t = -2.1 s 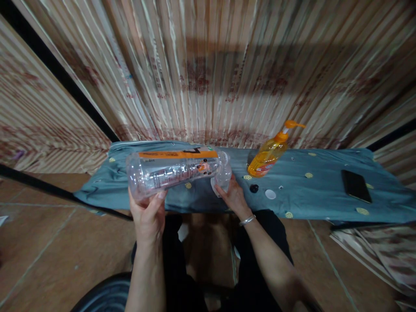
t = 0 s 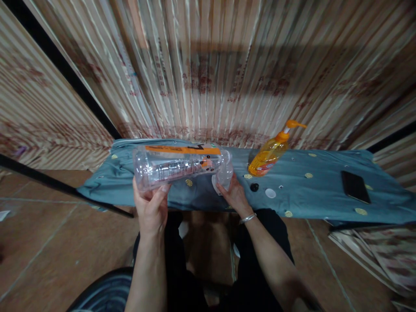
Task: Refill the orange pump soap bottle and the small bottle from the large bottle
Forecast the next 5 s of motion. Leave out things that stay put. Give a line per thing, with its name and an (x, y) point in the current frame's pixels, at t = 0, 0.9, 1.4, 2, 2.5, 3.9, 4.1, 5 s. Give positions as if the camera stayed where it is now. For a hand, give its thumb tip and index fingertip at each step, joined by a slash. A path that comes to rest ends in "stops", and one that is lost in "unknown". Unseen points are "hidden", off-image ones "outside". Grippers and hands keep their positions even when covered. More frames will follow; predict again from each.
left hand: (170, 183)/(151, 170) (171, 182)/(151, 168) (171, 181)/(153, 170) (171, 181)/(153, 169) (171, 180)/(152, 168) (170, 179)/(151, 167) (170, 179)/(151, 167) (171, 180)/(144, 159)

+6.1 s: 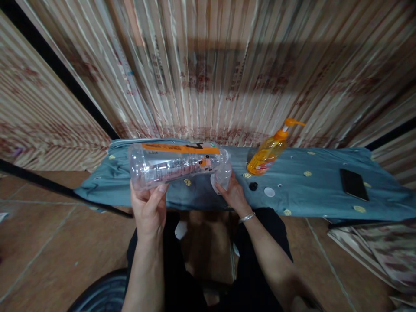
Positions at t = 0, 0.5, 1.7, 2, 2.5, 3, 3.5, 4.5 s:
large clear bottle with orange label: (175, 162) (175, 162) (176, 159) (176, 158) (177, 157) (176, 156) (176, 154) (175, 153)
left hand: (168, 181)/(149, 172) (168, 182)/(150, 172) (168, 178)/(150, 165) (168, 177)/(149, 165) (169, 175)/(150, 164) (168, 175)/(150, 161) (167, 172)/(149, 156) (167, 172)/(150, 157)

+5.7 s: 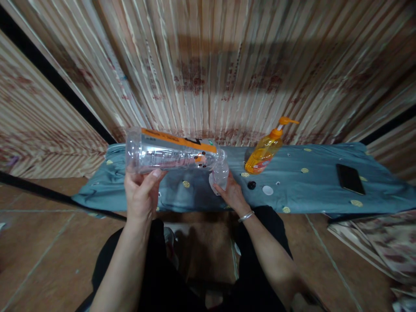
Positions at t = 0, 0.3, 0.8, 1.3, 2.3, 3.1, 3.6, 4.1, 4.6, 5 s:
left hand: (164, 168)/(150, 158) (162, 169)/(149, 161) (163, 170)/(148, 160) (164, 171)/(146, 158) (166, 169)/(145, 154) (166, 168)/(145, 153) (164, 166)/(149, 151) stops

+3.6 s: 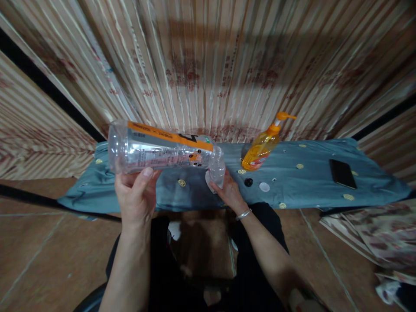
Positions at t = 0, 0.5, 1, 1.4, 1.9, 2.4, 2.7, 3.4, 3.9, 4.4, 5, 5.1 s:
large clear bottle with orange label: (162, 148) (163, 147) (163, 146) (164, 146) (164, 145) (165, 145) (166, 143) (166, 142) (167, 141) stops
left hand: (156, 167)/(138, 150) (156, 163)/(135, 147) (156, 163)/(136, 150) (156, 163)/(136, 147) (156, 163)/(135, 146) (158, 163)/(134, 142) (158, 162)/(131, 141) (157, 161)/(126, 137) (158, 160)/(135, 143) (159, 160)/(142, 146) (159, 159)/(140, 150) (159, 158)/(137, 149)

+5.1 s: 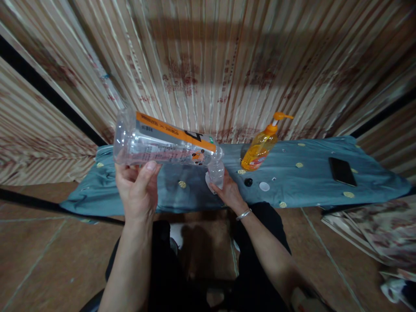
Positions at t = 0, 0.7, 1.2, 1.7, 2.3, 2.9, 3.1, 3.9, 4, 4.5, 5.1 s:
left hand: (159, 161)/(138, 152) (159, 159)/(143, 153) (161, 159)/(143, 152) (162, 159)/(138, 141) (162, 157)/(140, 144) (162, 156)/(141, 143) (163, 156)/(142, 142) (161, 155)/(146, 147) (165, 157)/(146, 149) (166, 157)/(147, 149) (164, 151)/(145, 144)

